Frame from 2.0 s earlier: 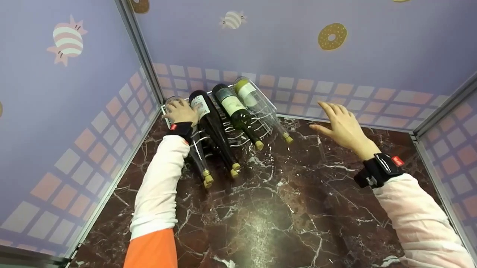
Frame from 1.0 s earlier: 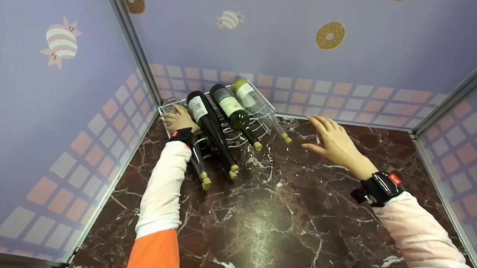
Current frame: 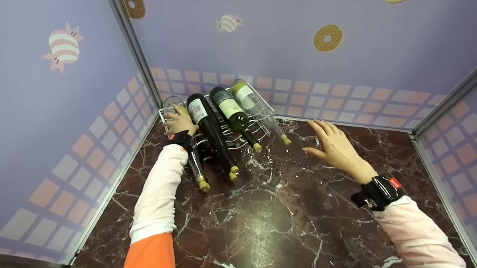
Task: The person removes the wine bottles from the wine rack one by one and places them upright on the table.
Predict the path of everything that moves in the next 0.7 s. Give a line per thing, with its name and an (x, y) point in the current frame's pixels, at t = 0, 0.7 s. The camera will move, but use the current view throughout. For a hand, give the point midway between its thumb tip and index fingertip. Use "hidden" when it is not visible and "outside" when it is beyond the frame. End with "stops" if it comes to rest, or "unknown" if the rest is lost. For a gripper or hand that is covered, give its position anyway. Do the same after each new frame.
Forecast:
clear glass wine bottle: (191, 149) (186, 126)
left hand: (184, 113) (173, 96)

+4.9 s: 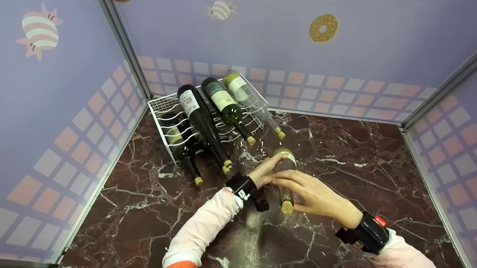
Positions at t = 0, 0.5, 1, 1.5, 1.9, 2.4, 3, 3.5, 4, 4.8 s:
clear glass wine bottle: (285, 171) (287, 169) (287, 167) (288, 166) (290, 161) (312, 150) (331, 132) (346, 126) (365, 121) (365, 119)
left hand: (284, 156) (284, 154) (284, 154) (283, 152) (278, 151) (274, 153) (273, 163) (273, 169) stops
right hand: (278, 189) (277, 185) (280, 179) (284, 175) (290, 166) (313, 141) (335, 110) (353, 102) (372, 97) (372, 93)

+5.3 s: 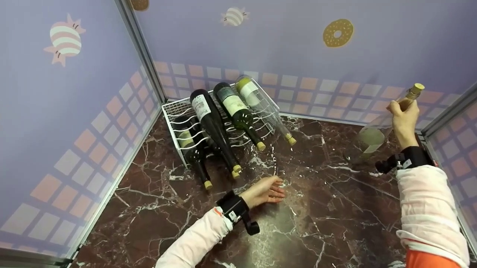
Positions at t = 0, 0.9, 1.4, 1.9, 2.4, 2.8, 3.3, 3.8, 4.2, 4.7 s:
left hand: (281, 180) (281, 181) (282, 179) (279, 158) (258, 131) (231, 114) (205, 106) (205, 109) stops
right hand: (391, 100) (388, 97) (415, 89) (364, 107) (311, 151) (293, 171) (287, 178) stops

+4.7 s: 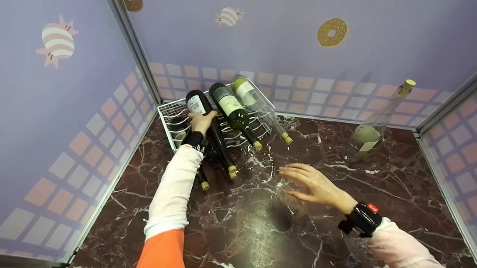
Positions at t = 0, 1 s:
right hand: (281, 180) (304, 161)

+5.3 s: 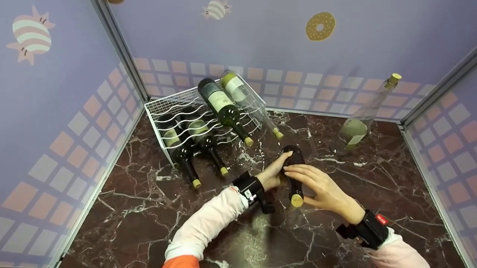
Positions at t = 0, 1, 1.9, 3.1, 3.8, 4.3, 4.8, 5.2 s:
tall dark brown wine bottle: (294, 171) (301, 169) (315, 150) (330, 124) (331, 120) stops
left hand: (293, 156) (299, 155) (279, 160) (260, 164) (258, 166) (259, 168) (260, 169) (256, 164)
right hand: (286, 181) (289, 172) (315, 137) (336, 96) (337, 90) (338, 86) (337, 86) (347, 80)

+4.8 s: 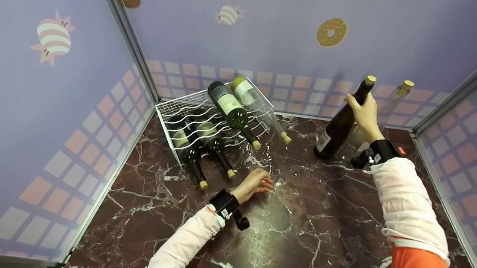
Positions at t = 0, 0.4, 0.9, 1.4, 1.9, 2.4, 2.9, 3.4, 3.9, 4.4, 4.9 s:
green wine bottle with grey and cream label: (233, 112) (233, 112) (233, 112) (233, 112) (233, 112) (233, 112) (233, 112) (234, 113) (234, 113) (233, 112) (243, 104)
left hand: (267, 172) (263, 168) (257, 160) (240, 146) (224, 113) (227, 104) (230, 105) (236, 112) (236, 112) (234, 111) (243, 102)
right hand: (347, 92) (358, 86) (346, 91) (291, 141) (278, 159) (273, 169) (274, 169) (273, 173) (273, 173) (274, 171) (273, 169)

